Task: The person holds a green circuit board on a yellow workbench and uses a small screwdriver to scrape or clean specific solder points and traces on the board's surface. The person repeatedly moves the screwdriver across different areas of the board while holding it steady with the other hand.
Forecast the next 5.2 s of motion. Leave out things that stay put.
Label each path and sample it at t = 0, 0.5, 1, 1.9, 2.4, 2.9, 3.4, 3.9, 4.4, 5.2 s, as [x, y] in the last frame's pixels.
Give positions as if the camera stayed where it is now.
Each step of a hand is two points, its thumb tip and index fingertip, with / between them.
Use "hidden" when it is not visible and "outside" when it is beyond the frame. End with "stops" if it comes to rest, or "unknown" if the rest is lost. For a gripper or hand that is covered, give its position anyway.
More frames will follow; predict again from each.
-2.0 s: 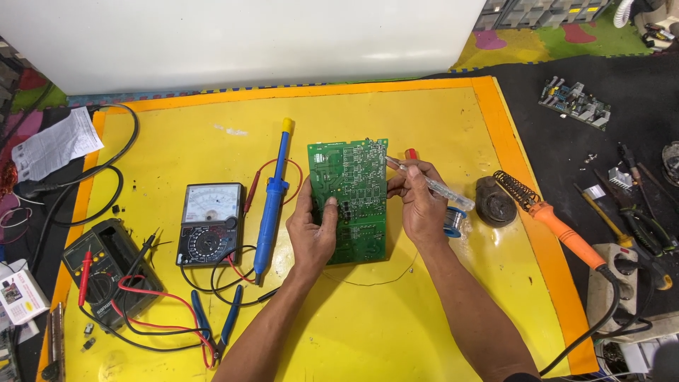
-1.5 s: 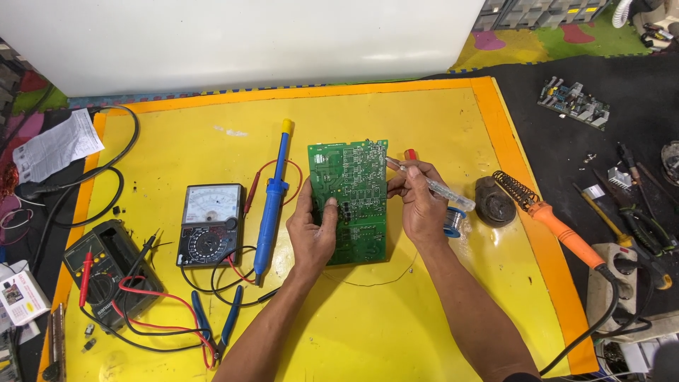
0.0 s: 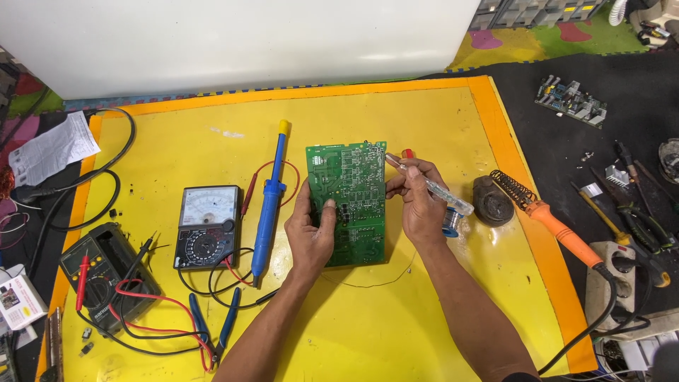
green circuit board: [348, 204] [349, 204] [351, 204] [351, 204] [348, 204] [347, 203] [334, 198] [333, 197] [323, 189] [320, 188]
clear-handled tester screwdriver: [431, 186] [433, 186] [431, 187] [435, 186] [431, 188] [428, 190] [416, 194] [407, 200] [391, 209] [392, 211]
left hand: [332, 203]/[313, 176] [331, 204]/[313, 178] [331, 204]/[312, 177] [333, 205]/[314, 178] [331, 204]/[312, 177] [330, 205]/[313, 178] [315, 195]/[300, 174] [314, 195]/[298, 173] [304, 188]/[287, 163] [299, 188]/[283, 164]
right hand: [412, 169]/[405, 162] [411, 169]/[405, 164] [410, 169]/[405, 162] [413, 168]/[406, 162] [410, 169]/[404, 163] [405, 171]/[400, 166] [388, 175]/[384, 170] [379, 182]/[377, 175] [358, 194]/[359, 188] [360, 195]/[361, 190]

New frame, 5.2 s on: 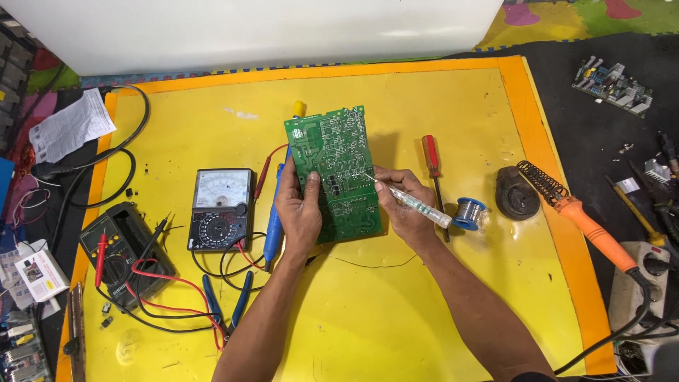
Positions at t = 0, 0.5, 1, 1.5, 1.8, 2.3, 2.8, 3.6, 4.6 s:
clear-handled tester screwdriver: [410, 201] [412, 200] [415, 201] [415, 200] [414, 200] [411, 201] [414, 200] [404, 201] [393, 207]
right hand: [377, 183]/[378, 177] [381, 183]/[379, 179] [383, 182]/[382, 179] [382, 180]/[381, 177] [382, 182]/[380, 180] [378, 185]/[377, 184] [376, 190]/[376, 192] [369, 195]/[368, 194] [360, 196]/[358, 193]

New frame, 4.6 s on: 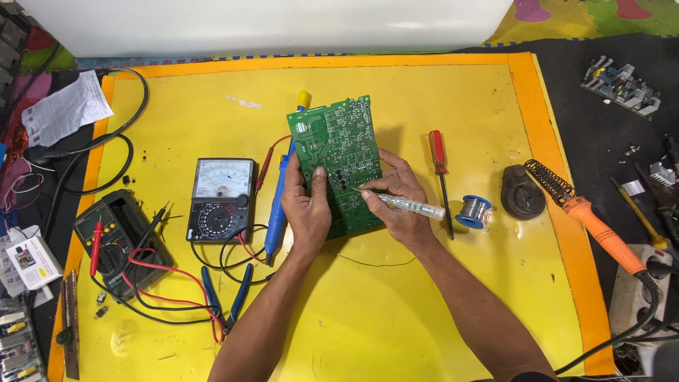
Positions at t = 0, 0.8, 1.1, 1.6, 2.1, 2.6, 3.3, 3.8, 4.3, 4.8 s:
green circuit board: [339, 168] [346, 169] [348, 170] [350, 170] [351, 170] [362, 179] stops
left hand: [319, 171]/[303, 145] [324, 172]/[306, 146] [326, 173]/[308, 148] [328, 175]/[311, 148] [329, 174]/[313, 148] [337, 179]/[324, 153] stops
right hand: [366, 190]/[364, 188] [368, 188]/[366, 184] [369, 187]/[367, 182] [370, 186]/[366, 180] [378, 183]/[377, 175] [381, 182]/[379, 175] [374, 187]/[372, 178] [377, 187]/[375, 179] [374, 186]/[374, 173] [381, 185]/[379, 175]

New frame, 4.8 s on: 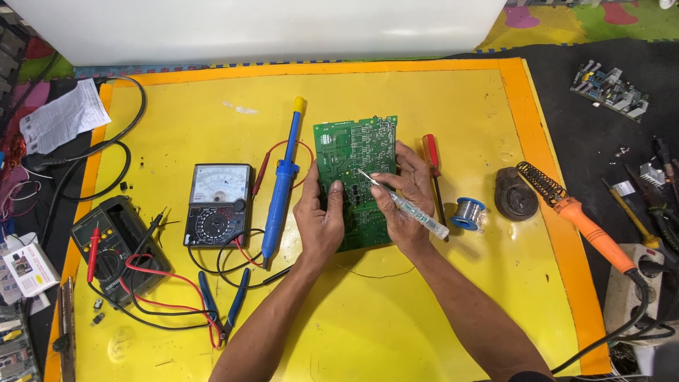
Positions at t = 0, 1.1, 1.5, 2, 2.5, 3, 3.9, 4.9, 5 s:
clear-handled tester screwdriver: [406, 206] [410, 204] [415, 201] [419, 198] [421, 198] [422, 196] [427, 195] [437, 192] [437, 189]
left hand: [333, 186]/[317, 159] [334, 183]/[319, 157] [336, 183]/[320, 156] [336, 184]/[320, 156] [336, 185]/[320, 157] [336, 186]/[321, 159] [341, 190]/[327, 162] stops
right hand: [375, 188]/[373, 178] [379, 183]/[376, 178] [385, 180]/[381, 175] [389, 178]/[386, 173] [391, 176]/[388, 170] [393, 176]/[391, 169] [397, 174]/[399, 162] [408, 169]/[407, 157] [410, 167]/[407, 155]

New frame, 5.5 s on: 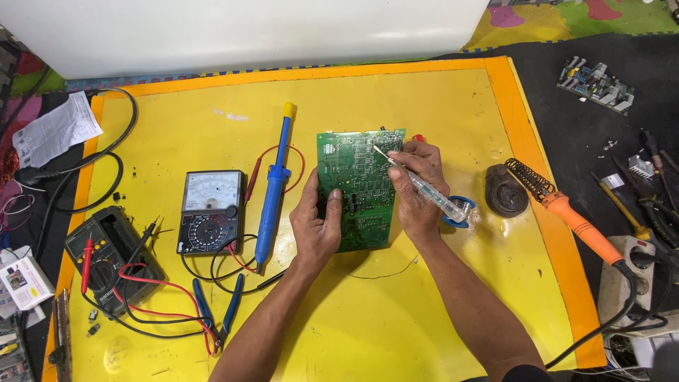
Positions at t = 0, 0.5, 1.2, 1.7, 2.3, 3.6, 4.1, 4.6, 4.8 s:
clear-handled tester screwdriver: [422, 187] [423, 186] [426, 185] [431, 176] [425, 170] [418, 173] stops
right hand: [394, 166]/[391, 154] [396, 164]/[394, 151] [399, 163]/[395, 152] [399, 153]/[399, 147] [389, 148]/[389, 144] [382, 151]/[381, 149] [387, 149]/[387, 147] [383, 155]/[384, 156] [385, 155]/[385, 155]

